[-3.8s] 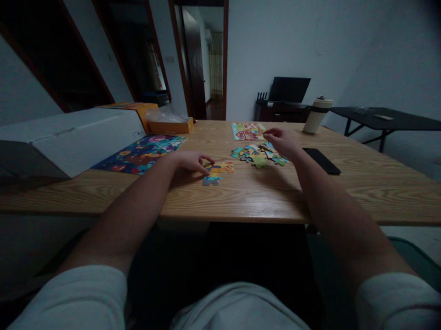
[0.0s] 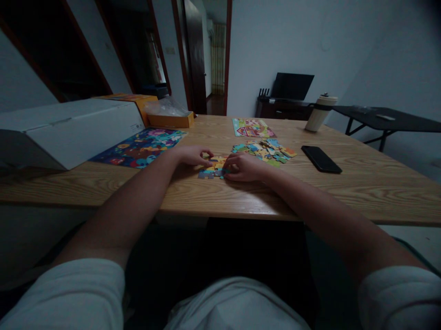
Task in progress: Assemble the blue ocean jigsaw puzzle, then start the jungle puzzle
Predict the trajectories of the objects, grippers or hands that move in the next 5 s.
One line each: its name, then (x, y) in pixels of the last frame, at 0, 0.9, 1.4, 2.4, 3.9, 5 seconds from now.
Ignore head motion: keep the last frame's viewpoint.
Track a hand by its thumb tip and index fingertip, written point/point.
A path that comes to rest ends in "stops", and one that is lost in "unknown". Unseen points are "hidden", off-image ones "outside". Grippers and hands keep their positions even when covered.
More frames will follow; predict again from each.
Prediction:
left hand: (213, 167)/(214, 158) (213, 167)/(214, 158) (222, 165)/(222, 156) (224, 172)/(226, 161) (218, 168)/(220, 158) (213, 165)/(217, 157)
right hand: (226, 176)/(223, 172) (223, 177)/(219, 171) (259, 137)/(257, 138) (257, 154)/(259, 148) (283, 154)/(288, 146) (262, 158)/(262, 149)

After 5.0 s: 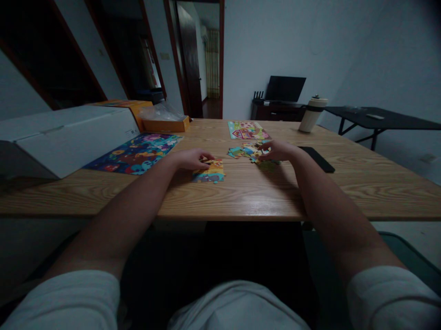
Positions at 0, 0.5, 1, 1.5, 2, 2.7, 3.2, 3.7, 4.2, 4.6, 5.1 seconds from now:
yellow and dark blue puzzle piece: (263, 152) (260, 154) (254, 155) (245, 157) (231, 171) stops
light blue puzzle piece: hidden hidden hidden hidden hidden hidden hidden hidden (252, 151) (266, 134) hidden
right hand: (258, 160)/(258, 151) (258, 165)/(254, 150) (259, 159)/(248, 150) (248, 160)/(239, 153) (231, 173)/(226, 169) (227, 178)/(231, 178) (225, 181)/(230, 178) (249, 157)/(252, 149) (249, 154)/(253, 144) (264, 138)/(271, 131) (262, 156)/(262, 149)

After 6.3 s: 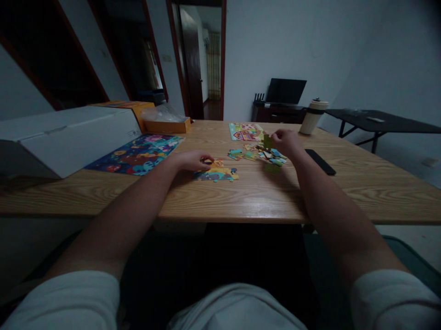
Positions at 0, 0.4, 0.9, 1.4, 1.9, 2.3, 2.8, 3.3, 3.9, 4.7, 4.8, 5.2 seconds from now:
teal and green puzzle piece: hidden hidden (239, 156) (239, 159) (240, 165) (245, 166) stops
teal and orange corner puzzle piece: (234, 152) (234, 152) (234, 152) (234, 152) (234, 152) (234, 152) (235, 155) (235, 150) (207, 181) stops
left hand: (210, 169)/(215, 162) (209, 170)/(214, 166) (210, 171)/(214, 163) (210, 171)/(214, 163) (210, 170)/(214, 163) (210, 171)/(214, 163) (214, 178)/(216, 165) (215, 171)/(214, 161) (209, 161)/(208, 158) (207, 172)/(210, 160) stops
right hand: (273, 135)/(272, 139) (269, 139)/(268, 140) (240, 161)/(238, 156) (242, 163)/(242, 162) (245, 163)/(245, 166) (248, 155)/(246, 150) (237, 159)/(241, 158) (239, 152)/(237, 149) (212, 188)/(217, 183) (211, 185)/(211, 183) stops

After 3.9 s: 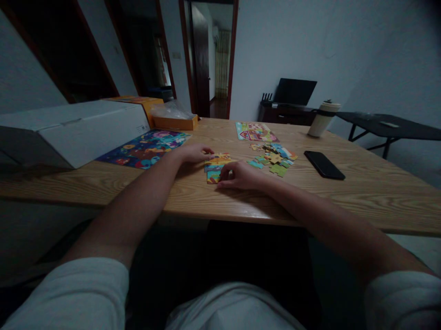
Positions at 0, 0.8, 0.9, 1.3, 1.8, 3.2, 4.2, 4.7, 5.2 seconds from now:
teal and green puzzle piece: (256, 164) (256, 164) (256, 164) (256, 164) (256, 164) (253, 164) (224, 175) stops
left hand: (215, 159)/(213, 156) (212, 170)/(216, 157) (212, 170)/(217, 157) (211, 171)/(216, 156) (212, 171)/(217, 156) (210, 169)/(214, 156) (210, 169)/(216, 156) (210, 169)/(215, 156) (226, 174)/(228, 158)
right hand: (218, 185)/(222, 181) (217, 182)/(217, 181) (217, 183)/(216, 181) (220, 182)/(217, 182) (223, 181)/(215, 176) (255, 172)/(247, 159) (225, 180)/(221, 175) (224, 181)/(220, 178) (265, 162)/(261, 155)

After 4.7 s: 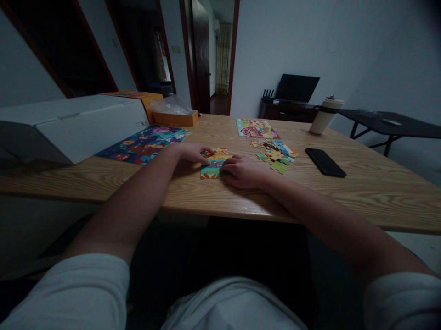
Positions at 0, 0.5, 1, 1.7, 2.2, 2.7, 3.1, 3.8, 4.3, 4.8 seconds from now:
green and yellow puzzle piece: (263, 157) (263, 157) (263, 155) (252, 160) (237, 168) (236, 171) stops
lime green puzzle piece: (278, 167) (278, 167) (278, 167) (278, 167) hidden hidden hidden (277, 164) (266, 166) (266, 170)
left hand: (210, 166)/(215, 152) (226, 170)/(228, 155) (223, 170)/(226, 157) (222, 168)/(224, 157) (222, 168)/(226, 157) (222, 168)/(225, 158) (222, 168)/(227, 156) (220, 169)/(224, 158) stops
right hand: (225, 178)/(221, 175) (266, 159)/(262, 152) (265, 162)/(259, 156) (252, 165)/(252, 157) (244, 173)/(237, 164) (239, 178)/(231, 171) (241, 168)/(233, 159) (276, 171)/(274, 164) (266, 160)/(259, 158) (265, 166)/(258, 165)

